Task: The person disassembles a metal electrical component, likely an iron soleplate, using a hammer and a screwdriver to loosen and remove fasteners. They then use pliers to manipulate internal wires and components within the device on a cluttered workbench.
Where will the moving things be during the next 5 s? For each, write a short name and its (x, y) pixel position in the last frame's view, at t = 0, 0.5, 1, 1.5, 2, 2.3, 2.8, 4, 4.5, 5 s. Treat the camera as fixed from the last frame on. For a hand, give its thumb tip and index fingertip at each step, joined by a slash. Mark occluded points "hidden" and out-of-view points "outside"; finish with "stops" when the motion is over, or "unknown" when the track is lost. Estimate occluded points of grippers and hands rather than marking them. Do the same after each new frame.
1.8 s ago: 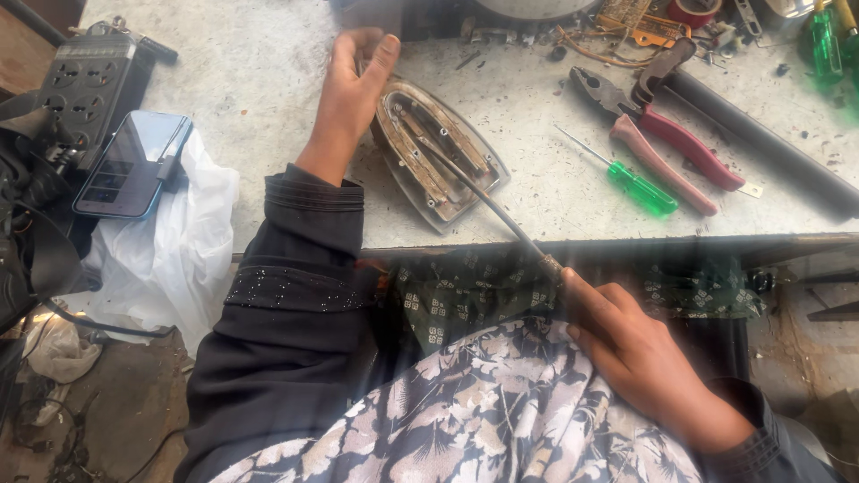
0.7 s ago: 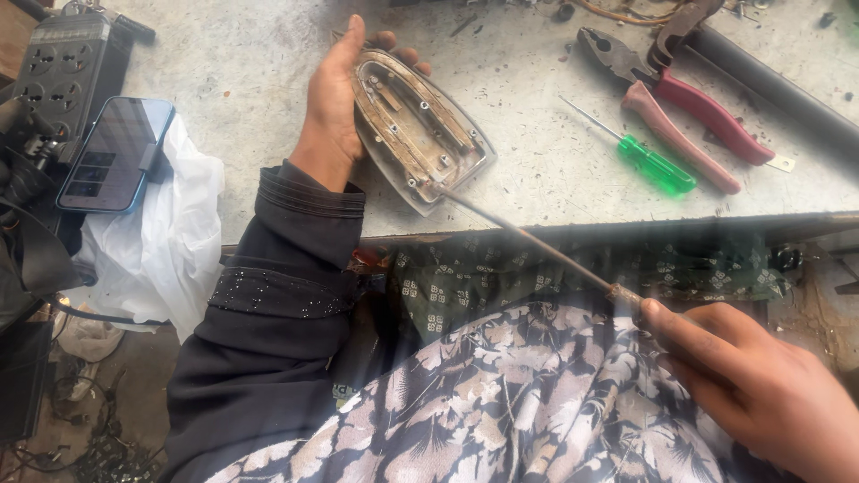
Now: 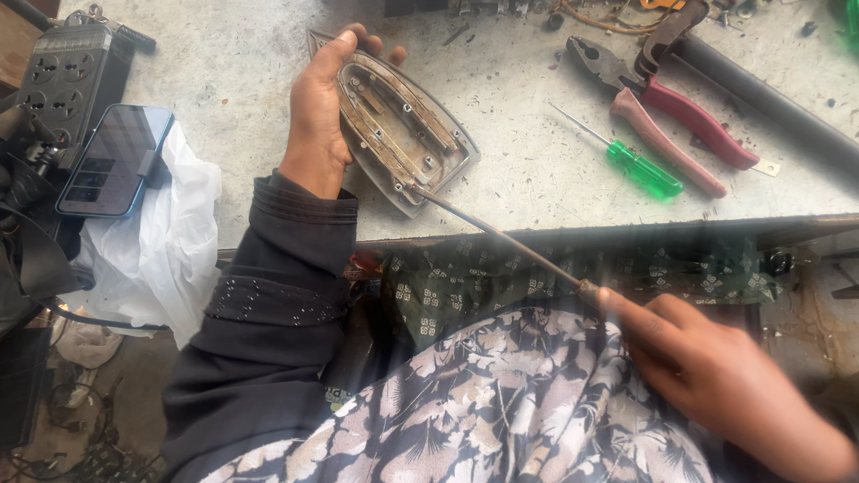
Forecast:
metal iron soleplate: (399, 130) (386, 123) (396, 134) (401, 148) (394, 142) (387, 140) (401, 136) (432, 185) stops
long dark-handled screwdriver: (564, 275) (543, 259) (596, 244) (622, 250) (579, 260) (569, 254) (583, 246) (658, 307) (653, 304) (643, 296)
left hand: (347, 41)/(361, 35) (319, 35)/(331, 43) (312, 54)/(329, 62) (303, 48)/(338, 69) (310, 52)/(331, 64) (304, 55)/(325, 63) (336, 80)/(339, 79) (409, 87)/(409, 80) (432, 85)/(422, 65) (455, 97)/(466, 92)
right hand: (632, 356)/(600, 281) (610, 343)/(590, 281) (640, 335)/(640, 266) (703, 352)/(682, 272) (627, 362)/(627, 283) (608, 349)/(604, 266) (633, 347)/(628, 266) (758, 406)/(732, 317) (757, 404)/(728, 314) (768, 398)/(715, 299)

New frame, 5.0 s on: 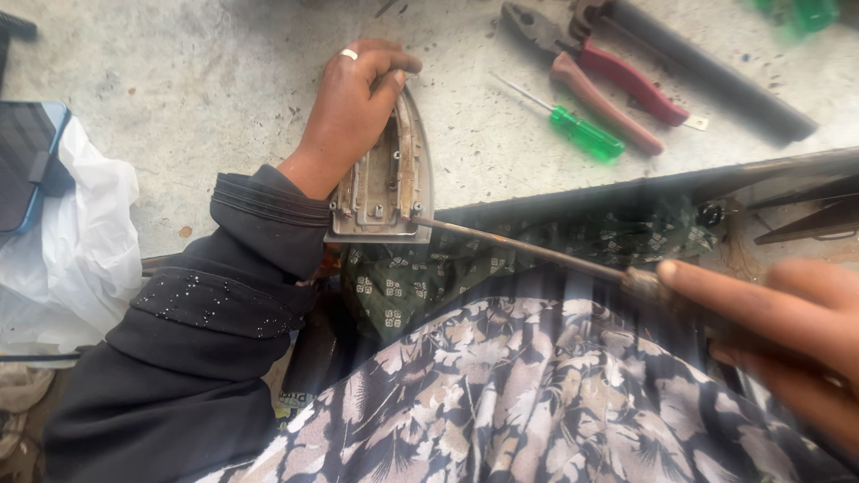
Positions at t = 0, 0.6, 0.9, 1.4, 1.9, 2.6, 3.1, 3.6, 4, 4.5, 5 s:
metal iron soleplate: (384, 168) (384, 134) (369, 128) (369, 128) (369, 128) (369, 128) (369, 128) (369, 128) (369, 128) (369, 128) (374, 137)
long dark-handled screwdriver: (604, 271) (628, 140) (679, 120) (624, 82) (646, 86) (644, 93) (623, 72) (627, 85) (582, 85) (577, 91) (603, 152)
dark metal hammer: (691, 64) (691, 64) (691, 64) (691, 64) (711, 61) outside outside outside (778, 97) (726, 108) (735, 89)
left hand: (402, 73)/(413, 69) (382, 42)/(396, 31) (451, 46)/(451, 9) (633, 102)/(653, 92) (650, 79)/(683, 66) (646, 90)/(685, 79) (625, 82)/(663, 66) (634, 83)/(665, 76) (578, 105)/(624, 60) (567, 107)/(589, 95) (428, 57)/(417, 41)
right hand: (721, 356)/(670, 269) (735, 129)/(733, 88) (794, 110)/(757, 66) outside (699, 72)/(702, 49) outside outside outside (772, 131)/(795, 80) (689, 86)/(706, 8) (663, 167)/(642, 132)

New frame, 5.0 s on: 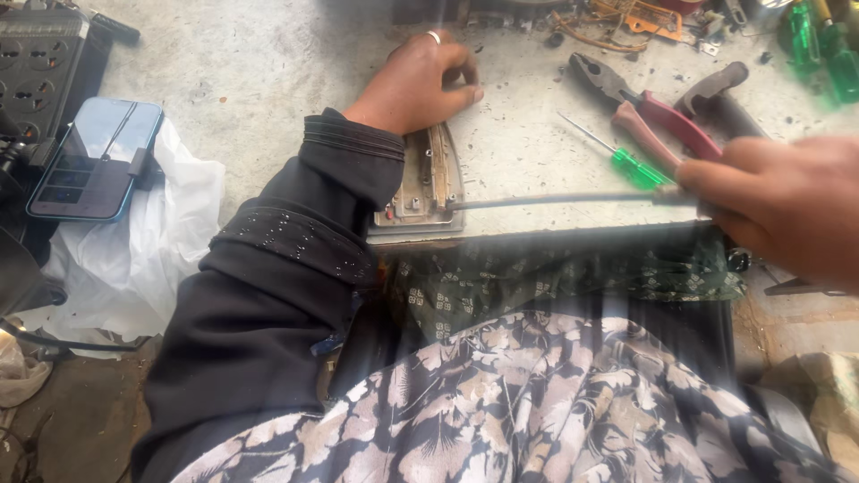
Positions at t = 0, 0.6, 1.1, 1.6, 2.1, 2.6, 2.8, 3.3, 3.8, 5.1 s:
metal iron soleplate: (421, 164) (419, 169) (419, 164) (413, 166) (410, 153) (431, 150) (439, 153) (448, 150) (461, 138) (454, 158)
long dark-handled screwdriver: (644, 197) (608, 267) (575, 274) (560, 272) (580, 274) (620, 263) (620, 263) (633, 258) (630, 255) (616, 266)
left hand: (477, 93)/(466, 77) (480, 83)/(439, 94) (473, 66)/(424, 94) (462, 79)/(446, 72) (424, 67)/(449, 54) (440, 61)/(443, 56) (467, 73)/(462, 71) (471, 82)/(471, 75) (479, 70)/(475, 62) (479, 96)/(448, 101)
right hand: (705, 217)/(684, 182) (647, 310)/(644, 265) (605, 317)/(605, 277) (647, 371)/(604, 274) (659, 371)/(624, 284) (694, 360)/(662, 285) (694, 359)/(662, 285) (700, 349)/(681, 275) (686, 357)/(677, 279) (669, 362)/(656, 275)

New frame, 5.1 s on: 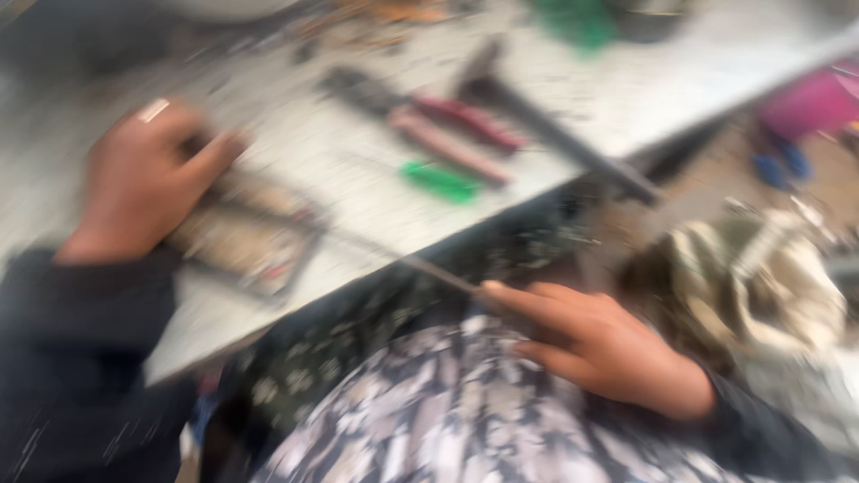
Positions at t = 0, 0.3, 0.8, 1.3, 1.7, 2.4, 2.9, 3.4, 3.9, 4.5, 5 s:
metal iron soleplate: (242, 225) (228, 222) (223, 198) (240, 205) (209, 196) (154, 219) (135, 239) (198, 214) (273, 235) (275, 208) (260, 196)
long dark-handled screwdriver: (450, 279) (442, 265) (455, 236) (460, 245) (433, 251) (426, 283) (416, 293) (503, 266) (498, 257) (490, 251) (481, 247)
left hand: (242, 146)/(209, 159) (236, 151)/(210, 166) (228, 118)/(197, 145) (251, 129)/(221, 141) (69, 60)/(23, 33) (134, 175)/(77, 116) (84, 206)/(72, 155) (211, 243)/(133, 190) (287, 257)/(269, 217) (280, 224)/(261, 190) (281, 200)/(254, 178)
right hand: (522, 354)/(485, 275) (553, 357)/(504, 285) (556, 315)/(519, 267) (550, 326)/(511, 262) (509, 324)/(499, 255) (500, 348)/(472, 292) (486, 355)/(460, 305) (562, 297)/(575, 257) (563, 282)/(570, 241) (542, 282)/(537, 229) (527, 290)/(531, 238)

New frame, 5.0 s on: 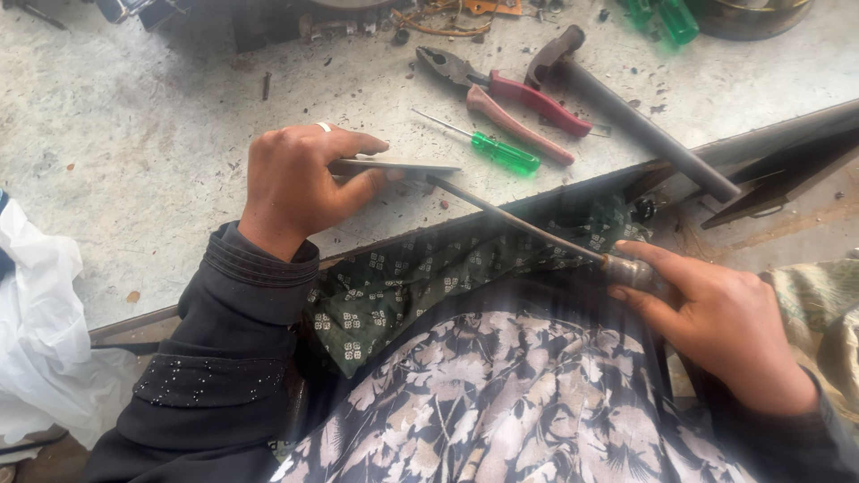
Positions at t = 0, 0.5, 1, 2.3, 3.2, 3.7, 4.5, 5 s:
metal iron soleplate: (376, 170) (378, 152) (379, 142) (382, 125) (367, 123) (360, 129) (356, 147) (362, 186)
long dark-handled screwdriver: (570, 247) (556, 245) (557, 239) (553, 228) (637, 226) (651, 276) (555, 214) (524, 232)
left hand: (397, 171)/(378, 150) (401, 155)/(377, 136) (399, 142)/(374, 122) (393, 126)/(371, 124) (355, 129)/(346, 133) (350, 128)/(343, 139) (335, 97)/(328, 142) (365, 140)/(350, 139)
right hand: (613, 298)/(626, 245) (614, 300)/(623, 252) (608, 296)/(625, 247) (595, 301)/(611, 245) (664, 303)/(684, 242) (626, 298)/(628, 269) (594, 286)/(604, 263) (581, 293)/(596, 261)

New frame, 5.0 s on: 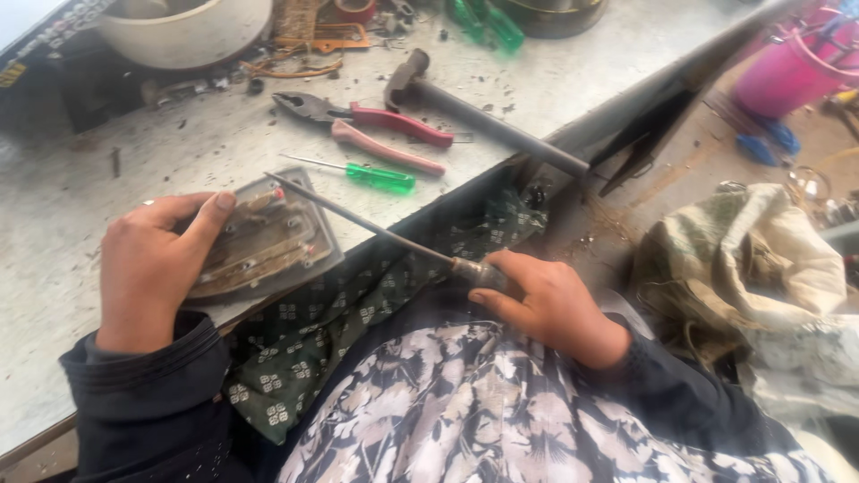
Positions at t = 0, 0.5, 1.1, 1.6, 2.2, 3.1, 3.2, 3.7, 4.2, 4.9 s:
metal iron soleplate: (248, 241) (265, 254) (259, 257) (255, 253) (254, 251) (254, 243) (251, 245) (247, 247) (253, 235) (243, 228)
long dark-handled screwdriver: (423, 250) (433, 248) (427, 235) (475, 222) (427, 215) (350, 159) stops
left hand: (228, 198)/(218, 199) (265, 218)/(253, 213) (254, 210)/(249, 213) (243, 206)/(239, 207) (260, 250)/(251, 228) (277, 274)/(262, 257) (276, 276)/(260, 259) (274, 276)/(260, 255) (260, 275)/(257, 257) (295, 294)/(257, 242)
right hand: (478, 297)/(487, 263) (486, 298)/(495, 261) (475, 286)/(483, 250) (484, 274)/(496, 243) (472, 264)/(476, 221) (302, 243)/(290, 197) (315, 217)/(319, 169) (318, 212)/(303, 197) (322, 228)/(321, 205) (313, 211)/(313, 199)

